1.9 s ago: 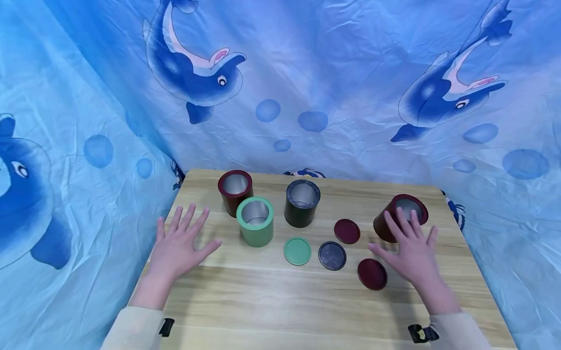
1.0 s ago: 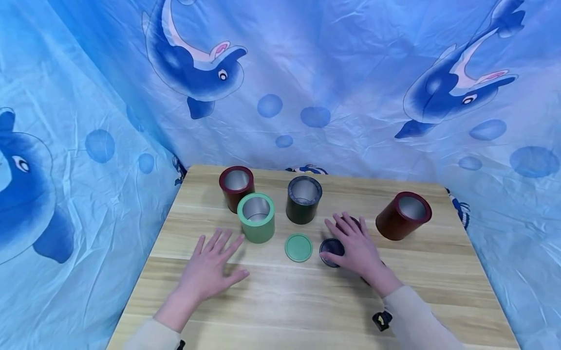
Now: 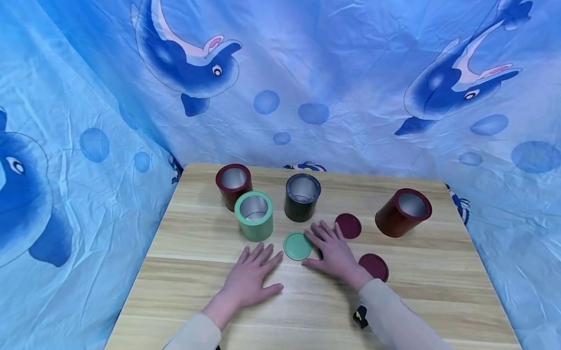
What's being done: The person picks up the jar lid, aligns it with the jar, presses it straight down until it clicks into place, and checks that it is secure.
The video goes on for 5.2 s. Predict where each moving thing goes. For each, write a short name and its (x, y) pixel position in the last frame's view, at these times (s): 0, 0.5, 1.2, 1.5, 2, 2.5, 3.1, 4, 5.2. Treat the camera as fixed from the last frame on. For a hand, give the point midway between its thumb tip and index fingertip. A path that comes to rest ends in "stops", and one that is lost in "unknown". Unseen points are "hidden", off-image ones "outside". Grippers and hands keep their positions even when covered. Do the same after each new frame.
green jar lid: (297, 246) (298, 246) (301, 256) (302, 259) (302, 261) (301, 261) (301, 262) (308, 261) (273, 229)
left hand: (277, 271) (283, 269) (288, 264) (291, 263) (291, 263) (291, 263) (292, 264) (298, 264) (259, 233)
right hand: (300, 248) (298, 249) (301, 257) (303, 261) (303, 262) (303, 263) (302, 264) (310, 263) (275, 231)

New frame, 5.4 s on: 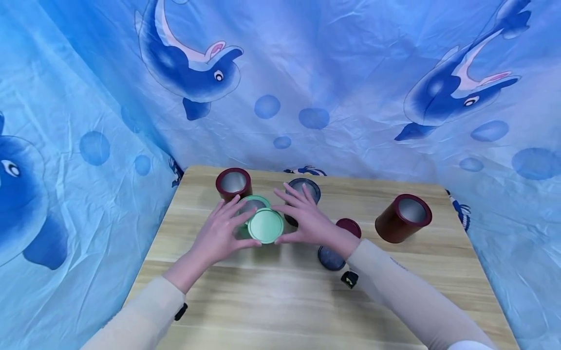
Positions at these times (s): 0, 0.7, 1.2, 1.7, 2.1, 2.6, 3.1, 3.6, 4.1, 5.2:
green jar lid: (266, 226) (255, 214) stops
left hand: (252, 229) (242, 216) stops
right hand: (268, 227) (256, 214) (253, 213) (252, 214) (252, 212) (252, 212) (251, 213) (251, 214) (251, 214) (296, 217)

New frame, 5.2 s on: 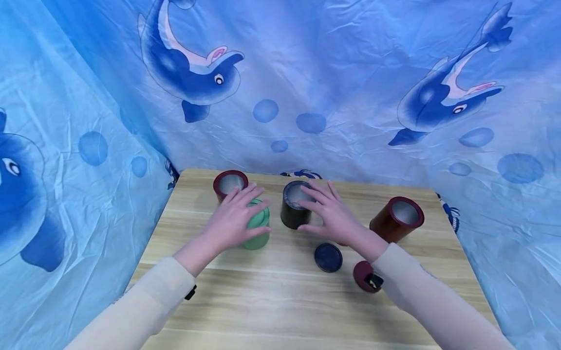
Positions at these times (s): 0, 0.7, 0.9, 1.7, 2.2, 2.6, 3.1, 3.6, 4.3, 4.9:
left hand: (265, 219) (304, 249) (309, 254) (315, 258) (315, 260) (315, 261) (313, 266) stops
right hand: (294, 218) (326, 237) (330, 244) (331, 258) (331, 260) (328, 263) (324, 266) stops

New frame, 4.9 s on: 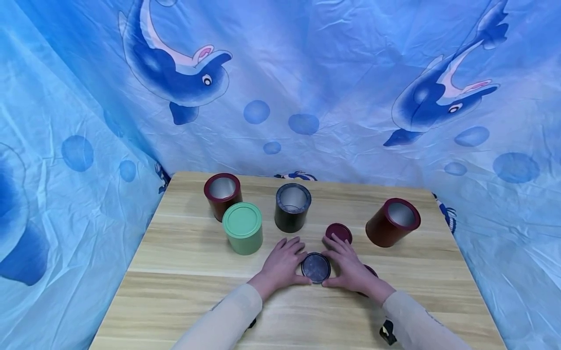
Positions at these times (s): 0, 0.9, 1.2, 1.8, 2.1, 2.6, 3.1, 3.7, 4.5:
black jar lid: (316, 267) (322, 256) (316, 242) (301, 214) (297, 205) (294, 199) stops
left hand: (305, 271) (310, 259) (305, 245) (289, 215) (285, 207) (283, 201) stops
right hand: (317, 272) (325, 260) (320, 247) (304, 216) (300, 208) (296, 202) stops

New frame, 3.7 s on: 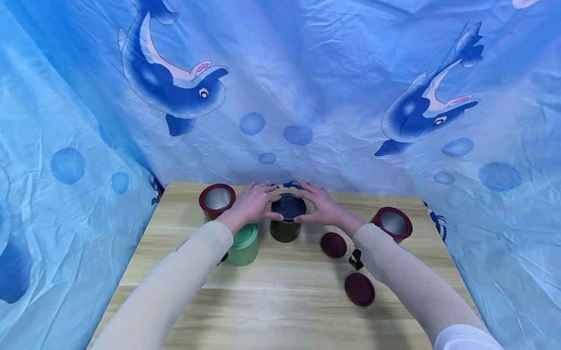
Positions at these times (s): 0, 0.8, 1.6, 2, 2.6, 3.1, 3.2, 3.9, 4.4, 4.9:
right hand: (290, 209) (289, 207) (289, 207) (288, 208) (288, 208) (288, 209) (288, 209) (289, 208) (302, 204) (319, 222)

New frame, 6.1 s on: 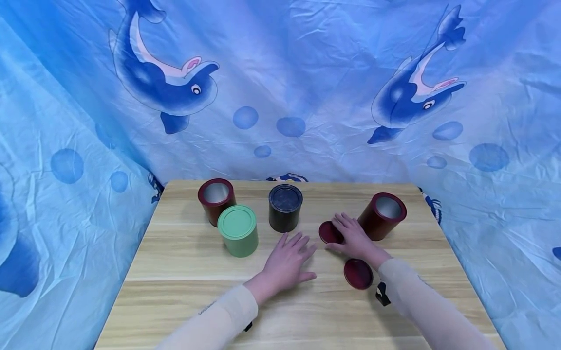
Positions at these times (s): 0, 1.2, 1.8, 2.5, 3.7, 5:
dark red jar lid: (331, 233) (320, 249) (310, 262) (310, 263) (310, 263) (311, 259)
left hand: (311, 263) (298, 265) (298, 265) (299, 265) stops
right hand: (326, 234) (314, 251) (304, 265) unknown

